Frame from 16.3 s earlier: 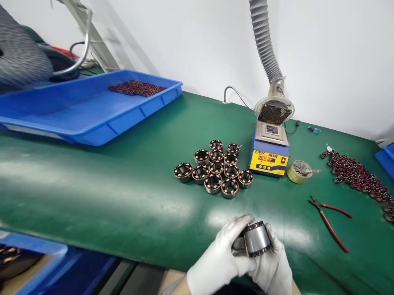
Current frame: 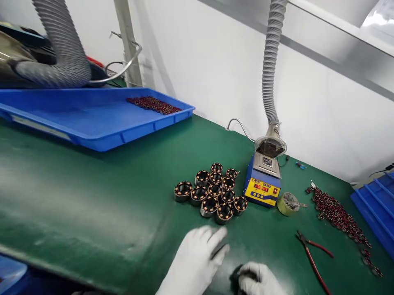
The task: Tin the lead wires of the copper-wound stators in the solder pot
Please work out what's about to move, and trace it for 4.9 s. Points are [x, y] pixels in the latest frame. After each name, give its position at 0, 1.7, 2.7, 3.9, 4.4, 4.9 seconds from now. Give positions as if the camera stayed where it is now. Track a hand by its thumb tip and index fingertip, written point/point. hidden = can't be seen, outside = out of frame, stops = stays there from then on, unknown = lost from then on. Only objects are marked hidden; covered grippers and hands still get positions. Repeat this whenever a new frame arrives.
copper-wound stator: [224, 214] hidden [251, 262] [250, 267] [239, 271] [235, 266]
right hand: [240, 275]/[235, 275] [296, 247]/[285, 255] [259, 256]/[242, 250] [258, 254]/[237, 259] [240, 274]/[237, 254] [220, 274]/[235, 250]

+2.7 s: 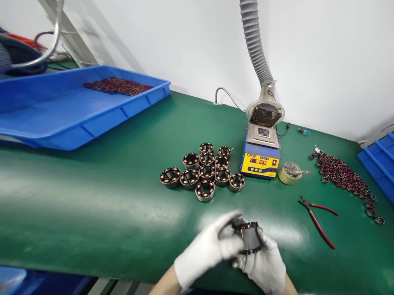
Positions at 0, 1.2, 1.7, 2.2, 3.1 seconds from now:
copper-wound stator: [249, 238] [249, 243] [238, 247] [236, 238] [235, 239]
left hand: [238, 235]/[241, 213] [247, 243]/[247, 225] [235, 222]/[235, 220] [221, 206]/[222, 202] [234, 220]/[233, 218]
right hand: [257, 231]/[240, 227] [256, 228]/[235, 236] [239, 248]/[237, 228] [223, 246]/[236, 224] [222, 246]/[236, 228]

